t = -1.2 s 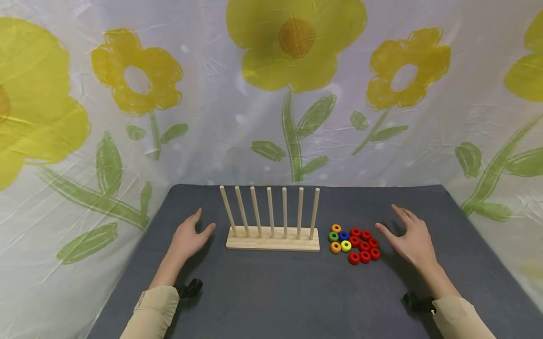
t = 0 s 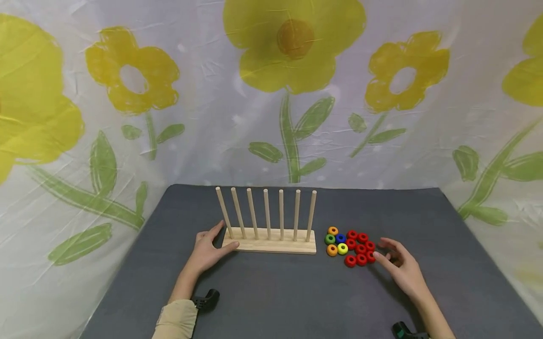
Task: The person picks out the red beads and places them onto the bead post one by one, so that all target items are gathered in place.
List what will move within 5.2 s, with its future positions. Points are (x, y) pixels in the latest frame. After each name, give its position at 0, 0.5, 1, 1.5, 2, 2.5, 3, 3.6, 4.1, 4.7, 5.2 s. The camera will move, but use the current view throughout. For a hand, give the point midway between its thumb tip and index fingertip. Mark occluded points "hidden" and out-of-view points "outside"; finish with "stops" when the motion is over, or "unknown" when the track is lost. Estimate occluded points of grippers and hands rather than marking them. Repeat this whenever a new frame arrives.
red wooden bead: (371, 257) (371, 257) (371, 257) (371, 256) (371, 256) (372, 256) (373, 252) (370, 247) (365, 241) (357, 237) (351, 232)
right hand: (368, 244) (365, 251) (365, 258) (363, 255) (362, 255) (362, 254) (363, 251) (360, 246) (355, 241) (347, 237) (342, 233)

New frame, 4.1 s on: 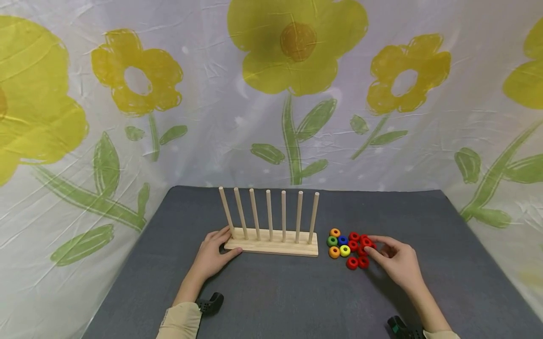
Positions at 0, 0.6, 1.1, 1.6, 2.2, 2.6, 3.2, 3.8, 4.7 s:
red wooden bead: (367, 243) (360, 239) (353, 234) (346, 231) (346, 226) (345, 222) (342, 219) (336, 214) (330, 206)
right hand: (357, 242) (349, 238) (344, 234) (337, 231) (337, 226) (337, 224) (333, 220) (328, 214) (322, 207)

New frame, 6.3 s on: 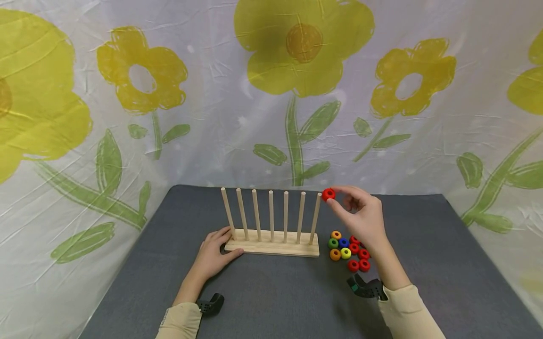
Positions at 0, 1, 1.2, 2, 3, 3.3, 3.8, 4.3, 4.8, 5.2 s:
red wooden bead: (328, 194) (322, 190) (321, 192) (312, 242) stops
right hand: (321, 195) (314, 191) (313, 191) (312, 193) (325, 206) (332, 214) (337, 220) (346, 228) (354, 234) (359, 238)

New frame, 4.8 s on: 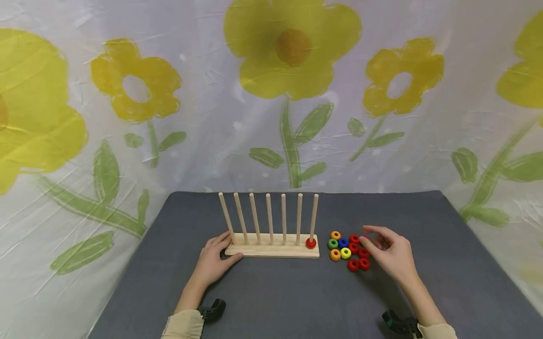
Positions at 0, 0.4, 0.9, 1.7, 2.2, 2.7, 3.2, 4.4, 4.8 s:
right hand: (352, 233) (357, 237) (363, 242) (365, 252) (367, 250) (365, 251) (363, 249) (365, 247) (363, 244)

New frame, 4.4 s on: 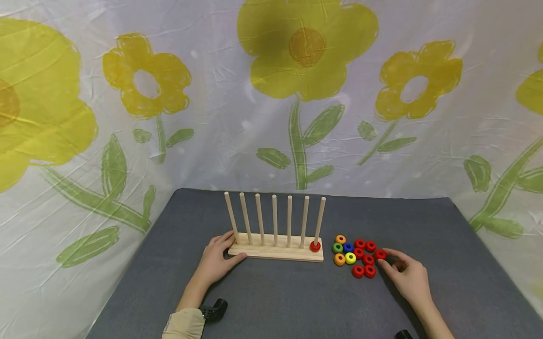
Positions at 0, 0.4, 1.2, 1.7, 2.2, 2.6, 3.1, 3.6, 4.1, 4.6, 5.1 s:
red wooden bead: (380, 255) (380, 251) (365, 243) (360, 239) (356, 235) (351, 231) (346, 229) (343, 226) (342, 222) stops
right hand: (370, 253) (369, 249) (355, 242) (352, 239) (348, 235) (342, 231) (338, 229) (335, 227) (333, 223) stops

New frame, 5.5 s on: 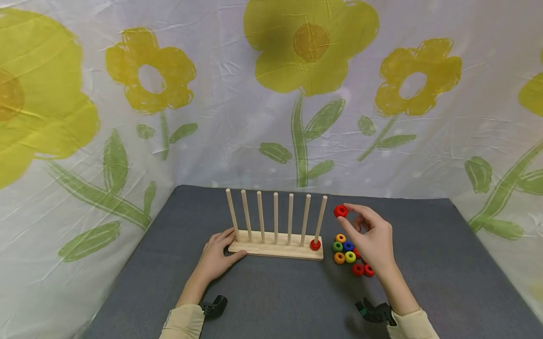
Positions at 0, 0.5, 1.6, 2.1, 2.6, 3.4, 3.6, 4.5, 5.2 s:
red wooden bead: (340, 211) (338, 205) (337, 199) (337, 198) (336, 196) (331, 195) (330, 194) (325, 190) (323, 193)
right hand: (333, 213) (330, 207) (329, 201) (330, 200) (329, 198) (323, 196) (322, 195) (317, 192) (316, 194)

